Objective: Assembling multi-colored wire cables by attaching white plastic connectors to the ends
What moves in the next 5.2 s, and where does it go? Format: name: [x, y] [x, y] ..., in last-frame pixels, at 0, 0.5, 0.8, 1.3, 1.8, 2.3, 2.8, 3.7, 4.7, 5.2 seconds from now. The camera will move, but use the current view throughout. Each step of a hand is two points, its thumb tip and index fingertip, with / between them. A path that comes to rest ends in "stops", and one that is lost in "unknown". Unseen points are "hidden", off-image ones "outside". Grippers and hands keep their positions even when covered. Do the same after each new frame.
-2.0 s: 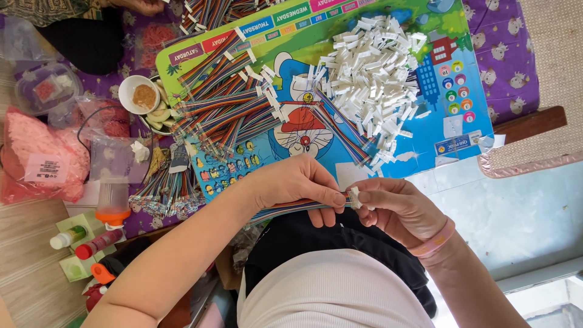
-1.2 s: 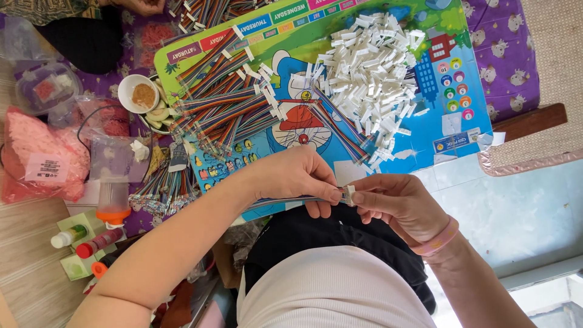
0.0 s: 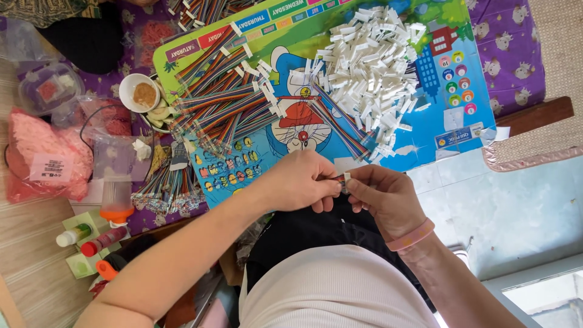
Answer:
rainbow ribbon cable: [335, 181] [223, 94] stops
rainbow ribbon cable: [335, 128] [335, 128] [336, 129] [323, 145] [334, 122] [326, 128] [312, 147] [310, 203] [313, 208] [310, 200]
left hand: [338, 189]/[336, 204] [268, 91]/[255, 54] [322, 146]/[324, 143] [324, 160]/[329, 166] [346, 141]/[339, 139] [350, 153]/[356, 150] [305, 97]/[316, 96] [349, 169]/[352, 168] [349, 174]/[351, 172] [347, 173]/[348, 172]
right hand: [347, 185]/[345, 178] [359, 155]/[369, 140] [353, 158]/[364, 148] [338, 165]/[343, 161] [337, 173]/[336, 183] [340, 180]/[342, 191] [336, 195]/[337, 206] [348, 138]/[343, 151] [351, 147]/[351, 166] [353, 149]/[348, 163]

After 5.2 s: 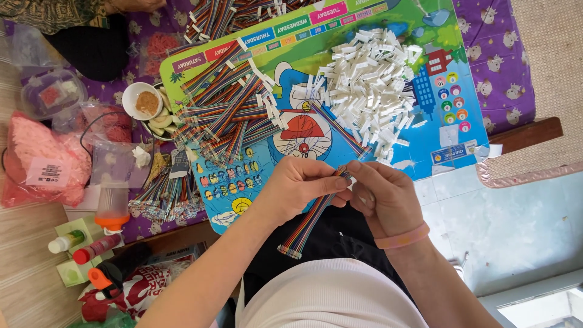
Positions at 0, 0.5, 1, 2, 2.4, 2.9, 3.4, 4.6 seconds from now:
rainbow ribbon cable: [315, 212] [312, 221] [311, 219] [296, 219] [291, 218] [290, 216] [289, 208] [277, 216]
white plastic connector: [352, 182] hidden hidden [345, 192] [343, 195] [345, 203] [346, 203] [345, 192]
left hand: [347, 186]/[348, 185] [349, 192]/[349, 192] [345, 189]/[346, 190] [341, 203]/[345, 203] [341, 212]/[344, 212] [336, 213]/[339, 215] [334, 208]/[336, 212] [337, 199]/[337, 214]
right hand: [353, 163]/[347, 177] [348, 162]/[341, 176] [358, 162]/[351, 186] [351, 181]/[348, 168] [342, 205]/[334, 181] [353, 202]/[340, 194] [354, 202]/[343, 192] [344, 193]/[342, 188]

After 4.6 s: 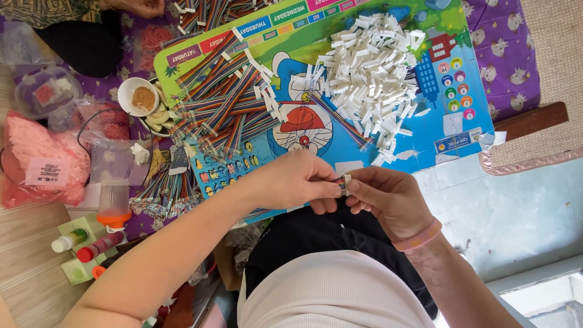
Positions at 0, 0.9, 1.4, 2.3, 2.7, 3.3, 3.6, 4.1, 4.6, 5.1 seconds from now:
rainbow ribbon cable: [278, 210] [321, 179] [249, 89] stops
rainbow ribbon cable: [340, 120] [340, 120] [335, 116] [327, 123] [347, 133] [334, 132] [335, 142] [325, 183] [329, 200] [323, 201]
white plastic connector: [347, 184] [342, 177] [283, 66] stops
left hand: [340, 191]/[340, 206] [332, 180]/[323, 196] [343, 145]/[348, 142] [332, 162]/[332, 156] [332, 167]/[334, 154] [352, 172]/[356, 174] [354, 159]/[356, 156] [345, 142]/[349, 149] [358, 174]/[359, 175] [354, 169]/[355, 174]
right hand: [346, 185]/[343, 180] [343, 181]/[340, 176] [381, 153]/[390, 146] [357, 168]/[357, 157] [349, 169]/[342, 174] [341, 187]/[342, 195] [339, 192]/[338, 199] [355, 196]/[347, 203] [360, 152]/[359, 172] [362, 156]/[361, 167]

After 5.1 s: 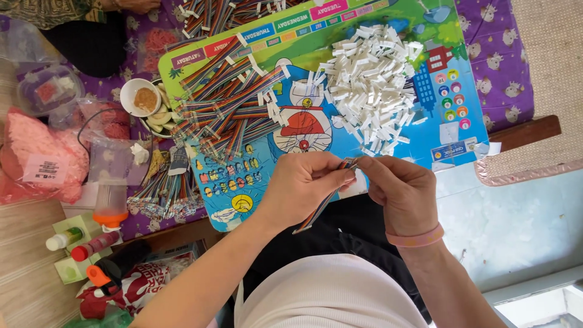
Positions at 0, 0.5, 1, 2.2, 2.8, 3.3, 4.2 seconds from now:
rainbow ribbon cable: [322, 202] [326, 211] [308, 197] [295, 209] [291, 209] [292, 206] [288, 213]
white plastic connector: hidden hidden [362, 169] [356, 199] [350, 197] [350, 197] [344, 198]
left hand: [352, 172]/[353, 177] [354, 183]/[355, 182] [335, 175]/[341, 172] [344, 207]/[340, 216] [338, 208]/[340, 210] [339, 205]/[340, 208] [336, 205]/[336, 210]
right hand: [361, 160]/[359, 171] [348, 159]/[343, 168] [363, 182]/[357, 147] [361, 204]/[348, 191] [356, 202]/[345, 187] [354, 202]/[345, 187] [343, 204]/[339, 193]

